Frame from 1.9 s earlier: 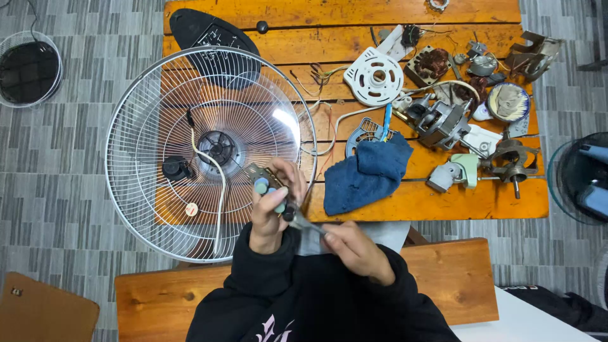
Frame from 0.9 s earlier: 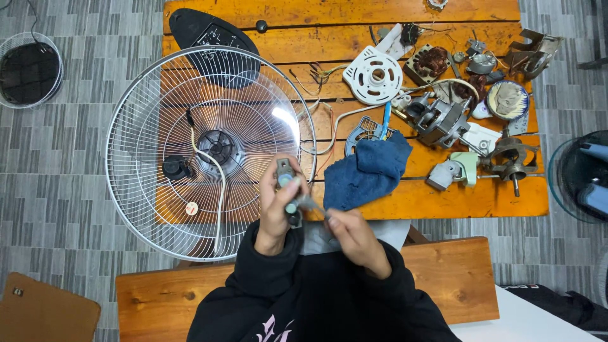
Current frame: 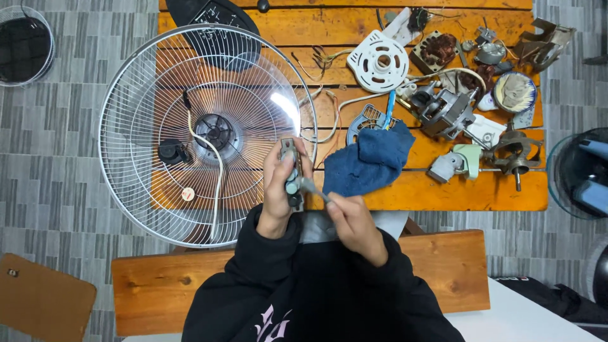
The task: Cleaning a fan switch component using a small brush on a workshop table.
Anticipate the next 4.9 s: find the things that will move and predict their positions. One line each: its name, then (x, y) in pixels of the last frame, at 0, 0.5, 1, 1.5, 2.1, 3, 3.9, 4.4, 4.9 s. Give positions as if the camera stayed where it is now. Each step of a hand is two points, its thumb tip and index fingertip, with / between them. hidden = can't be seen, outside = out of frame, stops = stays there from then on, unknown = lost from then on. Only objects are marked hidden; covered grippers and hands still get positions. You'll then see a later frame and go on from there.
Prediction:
push-button fan switch: (292, 175) (300, 183) (300, 188) (306, 193) (306, 189) (302, 184) (298, 189) (299, 185) (294, 176)
small grey toothbrush: (320, 194) (321, 199) (329, 192) (335, 183) (331, 194) (317, 204) (334, 193) (333, 187) (315, 193)
left hand: (290, 155)/(306, 150) (294, 161)/(321, 163) (298, 158)/(331, 173) (306, 165)/(334, 177) (306, 167)/(323, 174) (295, 158)/(311, 175) (297, 160)/(301, 171) (284, 154)/(307, 167) (265, 180)/(292, 159)
right hand: (329, 202)/(337, 219) (329, 208)/(333, 215) (338, 202)/(341, 204) (343, 191)/(347, 202) (340, 202)/(343, 210) (327, 210)/(334, 211) (348, 201)/(366, 204) (350, 195)/(372, 198) (329, 204)/(337, 208)

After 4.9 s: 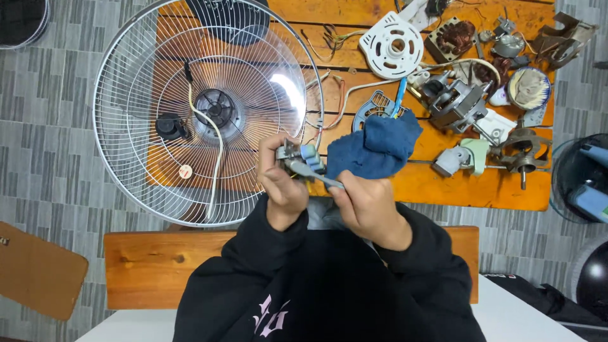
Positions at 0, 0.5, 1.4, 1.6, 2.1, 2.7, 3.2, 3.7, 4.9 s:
push-button fan switch: (301, 158) (300, 167) (280, 165) (263, 159) (255, 168) (260, 158) (269, 159) (280, 143) (321, 169)
small grey toothbrush: (321, 178) (310, 184) (312, 185) (312, 181) (301, 180) (313, 181) (316, 182) (350, 174) (329, 198)
left hand: (271, 160)/(299, 140) (255, 185)/(287, 151) (236, 177)/(257, 147) (221, 172)/(235, 140) (224, 210)/(234, 163) (209, 168)/(241, 142) (223, 172)/(254, 144) (259, 139)/(258, 128) (323, 140)/(341, 146)
right hand: (335, 190)/(342, 195) (318, 193)/(330, 198) (318, 195)/(332, 192) (319, 189)/(333, 189) (311, 188)/(325, 185) (319, 186)/(335, 186) (324, 188)/(340, 192) (349, 181)/(344, 182) (344, 200)/(339, 184)

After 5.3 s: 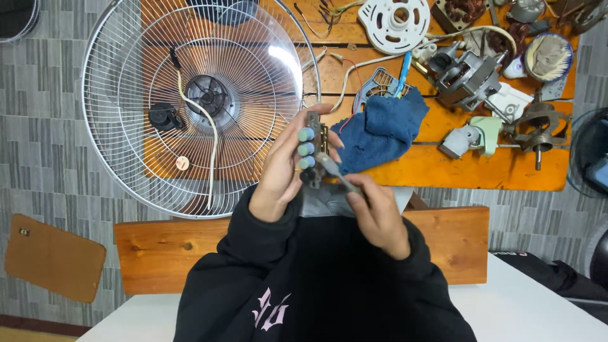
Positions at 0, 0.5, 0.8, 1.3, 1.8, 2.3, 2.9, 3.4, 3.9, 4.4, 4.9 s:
push-button fan switch: (312, 149) (301, 155) (297, 151) (306, 162) (304, 169) (267, 154) (257, 151) (269, 143) (259, 133) (287, 145) (284, 151)
small grey toothbrush: (342, 179) (325, 172) (320, 169) (324, 170) (322, 176) (306, 181) (302, 182) (308, 174) (345, 174) (326, 173) (317, 175)
left hand: (306, 119)/(334, 105) (284, 147)/(313, 124) (283, 149)/(309, 125) (289, 155)/(315, 134) (283, 164)/(308, 142) (242, 148)/(267, 124) (219, 143)/(245, 114) (236, 138)/(261, 111) (223, 122)/(249, 89) (273, 124)/(290, 110) (266, 139)/(296, 118)
right hand: (354, 193)/(343, 179) (334, 193)/(329, 180) (331, 191)/(329, 176) (334, 187)/(327, 172) (329, 193)/(327, 179) (317, 200)/(313, 187) (319, 201)/(316, 192) (323, 197)/(320, 183) (350, 189)/(346, 176) (329, 185)/(329, 179) (319, 185)/(320, 182)

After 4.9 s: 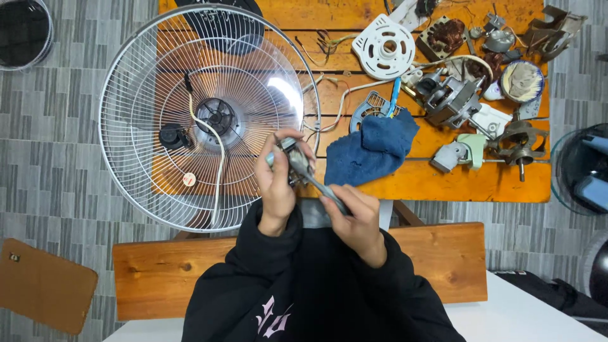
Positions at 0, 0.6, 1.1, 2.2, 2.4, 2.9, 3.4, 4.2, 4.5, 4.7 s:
push-button fan switch: (293, 161) (286, 165) (302, 171) (316, 159) (288, 158) (275, 164) (270, 152) (283, 167) (282, 163) (280, 161)
small grey toothbrush: (321, 186) (316, 189) (324, 189) (332, 180) (316, 188) (310, 195) (328, 178) (307, 199) (311, 189) (306, 192)
left hand: (278, 150)/(303, 134) (289, 157)/(294, 140) (302, 160)/(309, 146) (309, 150)/(324, 133) (271, 155)/(290, 126) (243, 168)/(275, 131) (255, 128)/(281, 125) (275, 134)/(294, 143) stops
right hand: (323, 196)/(324, 193) (319, 198)/(320, 194) (322, 195)/(322, 191) (330, 188)/(331, 181) (319, 201)/(322, 194) (310, 203)/(313, 196) (335, 198)/(317, 202) (329, 201)/(326, 191) (334, 192)/(330, 181) (332, 196)/(328, 184)

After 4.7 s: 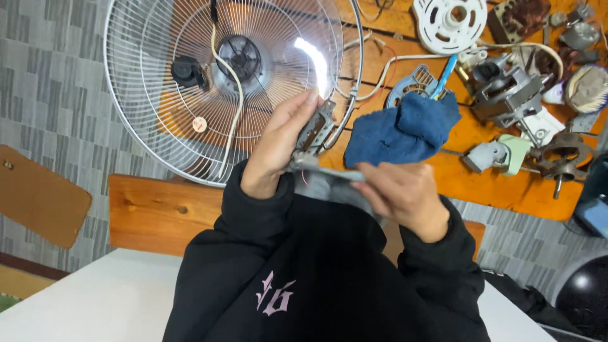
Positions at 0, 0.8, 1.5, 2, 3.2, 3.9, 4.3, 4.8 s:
push-button fan switch: (314, 134) (310, 140) (322, 154) (329, 164) (339, 145) (330, 161) (330, 153) (324, 154)
small grey toothbrush: (333, 172) (331, 178) (351, 161) (374, 126) (369, 174) (357, 186) (348, 182) (359, 167)
left hand: (318, 101)/(333, 115) (306, 102)/(328, 116) (325, 115)/(338, 123) (342, 129)/(359, 147) (344, 133)/(341, 135) (343, 122)/(349, 135) (341, 119)/(345, 135) (337, 114)/(343, 129)
right hand: (360, 182)/(358, 168) (358, 189)/(355, 175) (348, 168)/(349, 162) (390, 143)/(382, 135) (388, 185)/(393, 178) (381, 193)/(383, 183) (377, 193)/(376, 183) (378, 183)/(381, 172)

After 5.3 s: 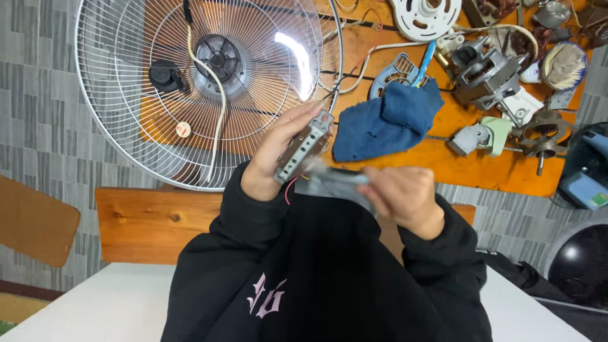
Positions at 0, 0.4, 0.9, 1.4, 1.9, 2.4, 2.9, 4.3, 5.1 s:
push-button fan switch: (304, 147) (304, 149) (300, 145) (296, 143) (293, 141) (294, 137) (308, 151) (305, 135) (317, 142)
small grey toothbrush: (340, 175) (338, 177) (351, 160) (334, 164) (324, 183) (340, 164) (342, 167) (341, 163) (335, 151)
left hand: (321, 105)/(326, 103) (326, 108)/(327, 105) (313, 107)/(323, 114) (315, 108)/(324, 112) (305, 104)/(312, 109) (309, 97)/(315, 101) (316, 135)/(326, 144) (299, 101)/(324, 113) (313, 123)/(330, 132)
right hand: (365, 185)/(366, 170) (363, 189)/(364, 174) (374, 173)/(377, 158) (356, 180)/(356, 166) (351, 190)/(352, 178) (369, 172)/(381, 180) (361, 176)/(376, 170) (358, 175)/(375, 166) (355, 165)/(362, 158)

